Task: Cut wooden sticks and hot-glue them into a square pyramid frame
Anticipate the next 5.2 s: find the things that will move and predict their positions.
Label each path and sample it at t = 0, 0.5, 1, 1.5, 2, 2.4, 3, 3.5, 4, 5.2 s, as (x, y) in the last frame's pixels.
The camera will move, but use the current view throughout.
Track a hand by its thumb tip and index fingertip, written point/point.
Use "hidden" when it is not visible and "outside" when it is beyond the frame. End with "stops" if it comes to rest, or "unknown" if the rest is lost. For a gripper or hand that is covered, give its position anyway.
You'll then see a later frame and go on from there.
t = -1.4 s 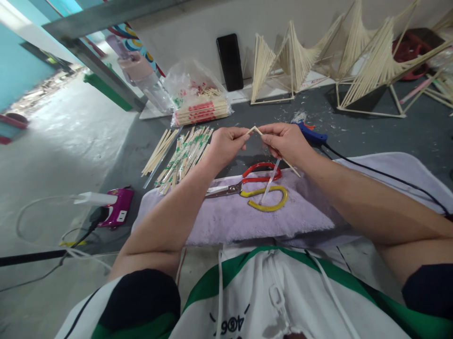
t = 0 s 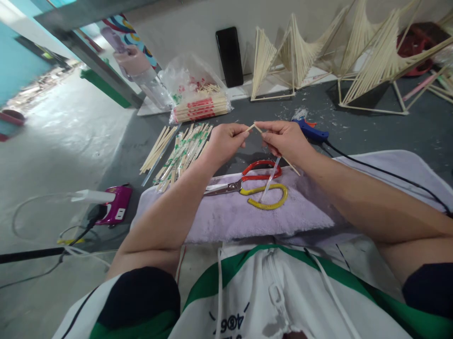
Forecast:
left hand: (249, 133)/(250, 142) (246, 134)/(249, 133) stops

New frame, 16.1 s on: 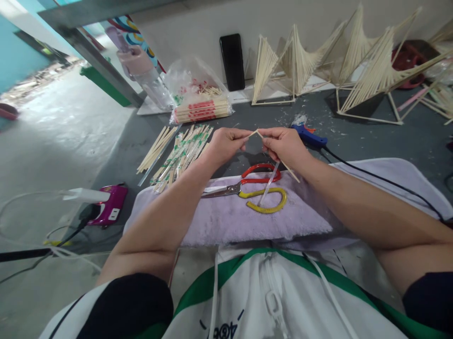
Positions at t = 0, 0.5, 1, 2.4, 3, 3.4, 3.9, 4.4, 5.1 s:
L-shaped pair of joined wooden sticks: (260, 135) (261, 136) (260, 136) (256, 134) (264, 123) (262, 129) stops
single wooden stick: hidden hidden hidden (199, 167) (199, 167) (199, 167) (207, 164) (215, 141) (227, 149)
blue hot glue gun: (309, 136) (309, 136) (309, 136) (309, 136) (309, 136) (309, 136) (309, 136) (301, 136) (295, 133)
left hand: (255, 138)/(256, 140) (254, 139)/(255, 140) (254, 139)/(255, 140) (227, 131)/(230, 124) (219, 142)/(215, 143) unknown
right hand: (257, 141)/(252, 134) (257, 141)/(252, 137) (258, 142)/(252, 137) (254, 141)/(254, 126) (260, 134)/(257, 119) (271, 132)/(263, 121) (331, 76)/(321, 65) (304, 130)/(300, 119) (302, 140)/(294, 125)

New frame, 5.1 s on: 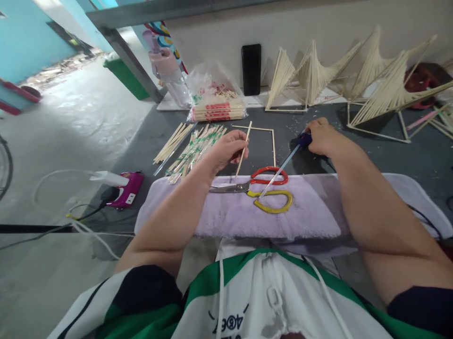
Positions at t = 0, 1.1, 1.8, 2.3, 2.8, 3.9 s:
single wooden stick: (244, 148) (253, 176) (247, 166) (255, 165) (258, 164) (251, 122)
blue hot glue gun: (304, 140) (311, 122) (291, 152) (314, 121) (299, 123) (316, 118)
left hand: (249, 145)/(247, 141) (266, 174)/(269, 172) (257, 162)/(255, 164) (263, 161)/(264, 163) (267, 158)/(266, 160) (247, 130)/(248, 129)
right hand: (311, 148)/(304, 133) (312, 128)/(315, 109) (301, 160)/(293, 150) (309, 141)/(311, 131) (287, 140)/(290, 134) (301, 126)/(305, 123)

